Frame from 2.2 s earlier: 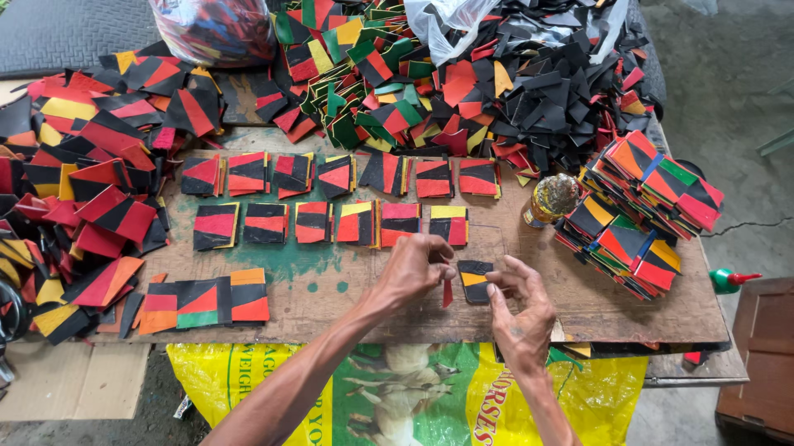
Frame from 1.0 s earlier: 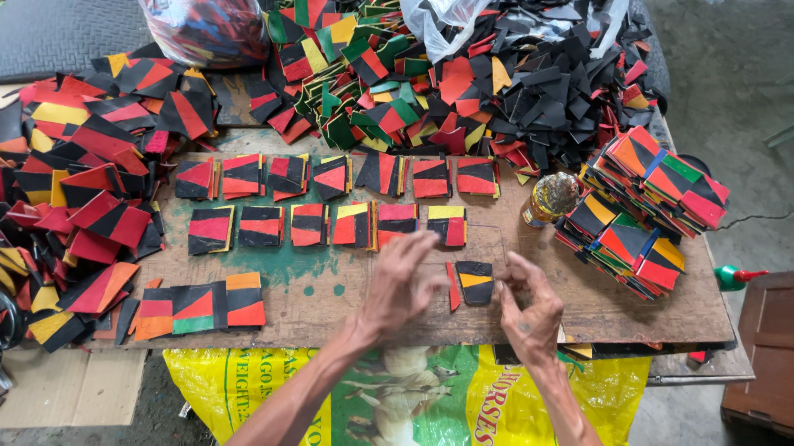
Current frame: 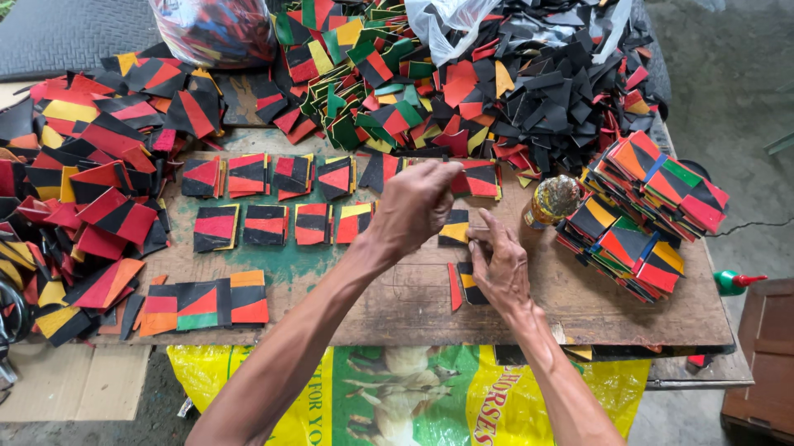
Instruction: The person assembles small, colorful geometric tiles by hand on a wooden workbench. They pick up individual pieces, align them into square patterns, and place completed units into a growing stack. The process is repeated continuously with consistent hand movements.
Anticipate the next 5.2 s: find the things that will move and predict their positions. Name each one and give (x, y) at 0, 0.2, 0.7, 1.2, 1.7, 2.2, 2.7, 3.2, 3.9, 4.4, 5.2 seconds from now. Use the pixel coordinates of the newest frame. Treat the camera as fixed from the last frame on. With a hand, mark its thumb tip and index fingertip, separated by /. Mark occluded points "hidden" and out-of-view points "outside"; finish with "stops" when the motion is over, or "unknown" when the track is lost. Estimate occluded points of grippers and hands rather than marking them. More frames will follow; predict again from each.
black tile with yellow wedge: (473, 284) (473, 284) (473, 284) (473, 284) (473, 284) (473, 284) (473, 284) (473, 284) (473, 284) (474, 280) (459, 269)
red, black and green tile: (433, 261) (424, 283) (412, 284) (424, 284) stops
black tile with yellow wedge: (454, 228) (454, 228) (454, 228) (451, 229) (446, 247) (377, 284) (375, 286) (375, 286) hidden hidden (392, 284)
left hand: (439, 196)/(451, 174) (423, 255)/(437, 245) (406, 314)/(392, 259) (415, 311)/(409, 256) (393, 270)/(395, 258) (365, 280)/(357, 258) (369, 314)/(349, 259) (449, 319)/(458, 252) (429, 311)/(431, 241) (421, 309)/(425, 244) (387, 308)/(377, 256)
right hand: (477, 244)/(483, 207) (475, 245)/(481, 211) (457, 240)/(463, 200) (458, 243)/(456, 199) (459, 251)/(474, 206) (477, 304)/(483, 275) (472, 298)/(478, 240) (483, 312)/(485, 239) (487, 309)/(500, 239) (481, 308)/(495, 246) (431, 309)/(423, 245)

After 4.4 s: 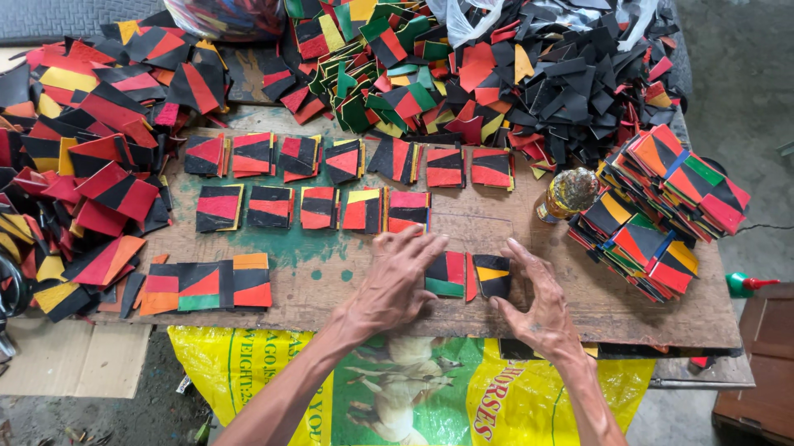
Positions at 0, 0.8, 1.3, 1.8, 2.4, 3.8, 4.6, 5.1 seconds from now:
red, black and green tile: (445, 274) (441, 275) (441, 275) (444, 277) (444, 277) (445, 281) (448, 300) (445, 302)
black tile with yellow wedge: hidden (405, 275) (406, 276) (407, 277) (407, 277) (403, 272) (408, 298) (406, 299)
left hand: (433, 301)/(441, 235) (399, 298)/(391, 245) (401, 301)/(393, 246) (402, 301)/(389, 244) (384, 294)/(373, 249) (391, 272)/(387, 248) (407, 295)/(411, 273) (404, 292)/(410, 272)
right hand: (495, 302)/(514, 240) (444, 301)/(439, 236) (443, 306)/(437, 235) (453, 288)/(467, 229) (484, 307)/(492, 271) (447, 279)/(445, 255) (462, 306)/(458, 289) (458, 308)/(453, 292)

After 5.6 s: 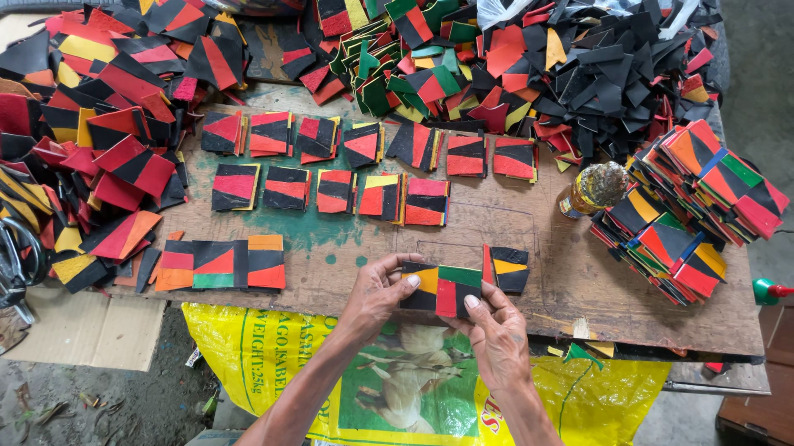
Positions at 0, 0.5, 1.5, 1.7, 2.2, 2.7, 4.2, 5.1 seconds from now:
left hand: (419, 279)/(424, 261) (403, 249)/(419, 248) (424, 269)/(433, 256) (428, 287)/(430, 252) (431, 296)/(431, 250) (431, 294)/(430, 251) (440, 290)/(434, 258) (436, 286)/(435, 263)
right hand: (471, 299)/(466, 281) (512, 287)/(468, 275) (455, 303)/(457, 272) (448, 302)/(452, 271) (447, 302)/(453, 270) (446, 302)/(454, 271) (446, 297)/(455, 276) (454, 292)/(457, 274)

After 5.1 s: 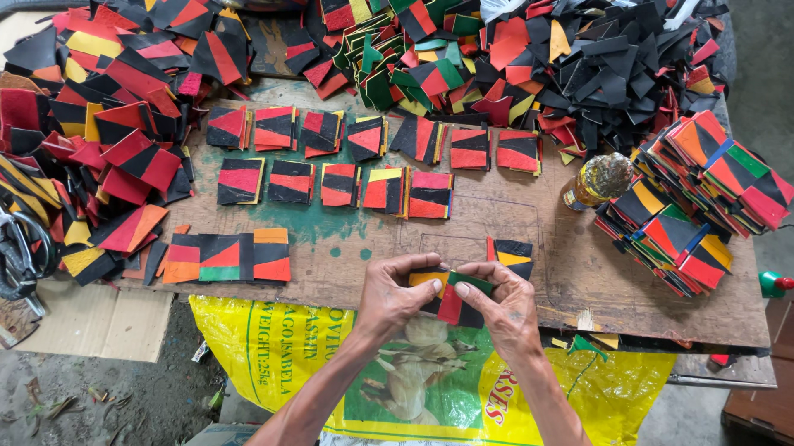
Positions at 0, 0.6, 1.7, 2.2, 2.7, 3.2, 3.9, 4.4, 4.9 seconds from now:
narrow red strip: (490, 250) (490, 250) (490, 250) (490, 250) (490, 250) (496, 257) (466, 275) stops
red, black and green tile: (464, 299) (465, 300) (456, 304) (457, 292) (457, 288) (425, 262) (422, 263) (437, 267) (437, 266)
black tile with yellow wedge: (427, 286) (427, 287) (419, 286) (417, 279) (415, 281) (390, 252) (381, 254) (399, 254) (398, 254)
left hand: (440, 284)/(439, 261) (442, 282)/(438, 264) (442, 279)/(435, 268) (434, 276)/(428, 254) (438, 279)/(423, 264) (396, 269)/(385, 242) (423, 282)/(417, 254) (439, 284)/(434, 251) (442, 287)/(435, 250)
right hand: (458, 290)/(461, 271) (457, 290)/(462, 273) (450, 292)/(462, 262) (448, 293)/(466, 258) (442, 292)/(466, 264) (496, 278)/(507, 259) (472, 287)/(476, 272) (470, 288)/(482, 264) (468, 290)/(480, 264)

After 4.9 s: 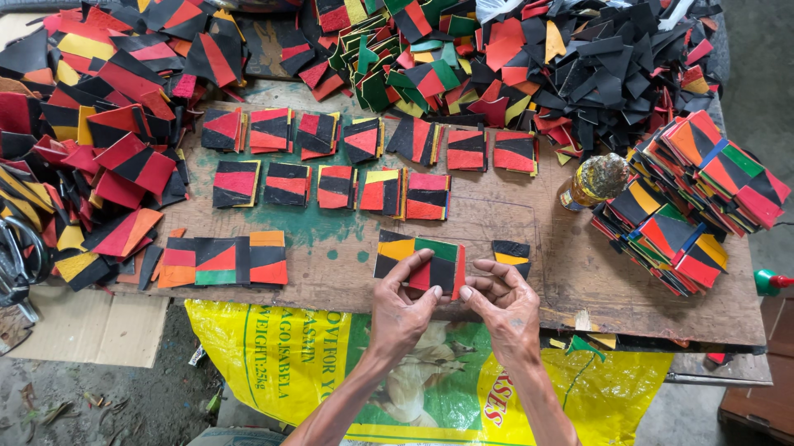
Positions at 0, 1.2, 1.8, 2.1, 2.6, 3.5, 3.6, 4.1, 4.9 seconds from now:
left hand: (439, 287)/(432, 250) (439, 287)/(433, 251) (440, 287)/(433, 250) (443, 287)/(434, 252) (445, 281)/(433, 251) (448, 280)/(434, 250) (448, 280)/(435, 250) (452, 282)/(437, 254) (456, 278)/(441, 249)
right hand: (465, 289)/(477, 263) (466, 290)/(477, 264) (466, 289)/(477, 263) (467, 290)/(467, 269) (462, 293)/(464, 265) (465, 286)/(471, 254) (465, 286)/(472, 254) (463, 287)/(471, 257) (477, 270)/(496, 253)

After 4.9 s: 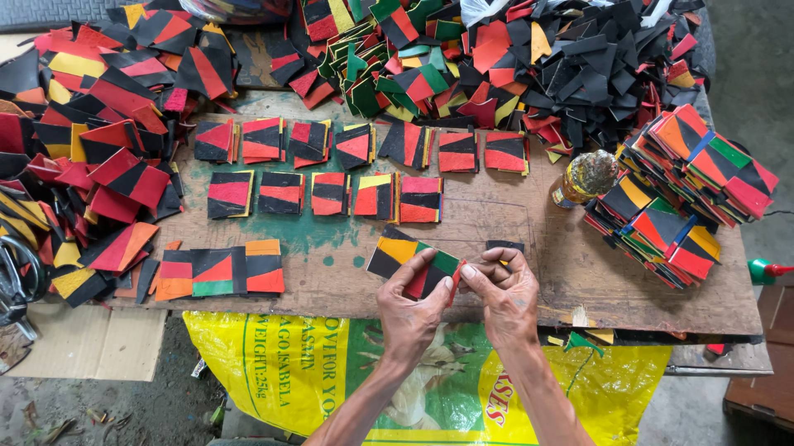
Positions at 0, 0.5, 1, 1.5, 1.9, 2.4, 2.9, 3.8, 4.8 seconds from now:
narrow red strip: (453, 284) (449, 287) (446, 289) (444, 289) (444, 290) (449, 287) (447, 276) (428, 258) (441, 267)
black tile with yellow wedge: (505, 251) (505, 251) (505, 251) (505, 251) (505, 251) (505, 251) (505, 251) (502, 263) (469, 266)
red, black and green tile: (432, 273) (429, 273) (426, 274) (425, 273) (424, 274) (428, 271) (424, 265) (402, 254) (419, 262)
black tile with yellow wedge: (393, 253) (391, 252) (389, 253) (387, 251) (387, 252) (389, 249) (381, 250) (363, 247) (380, 248)
left hand: (448, 279)/(433, 251) (443, 274)/(431, 252) (441, 272)/(430, 253) (441, 270)/(428, 255) (441, 270)/(427, 258) (436, 266)/(431, 252) (434, 261)/(425, 247) (418, 258)/(404, 236) (431, 276)/(421, 239)
right hand: (470, 270)/(488, 253) (464, 271)/(485, 253) (462, 271)/(480, 254) (461, 271)/(478, 253) (459, 272)/(477, 255) (484, 268)/(473, 256) (461, 275)/(453, 267) (525, 265)/(527, 252) (480, 271)/(475, 264)

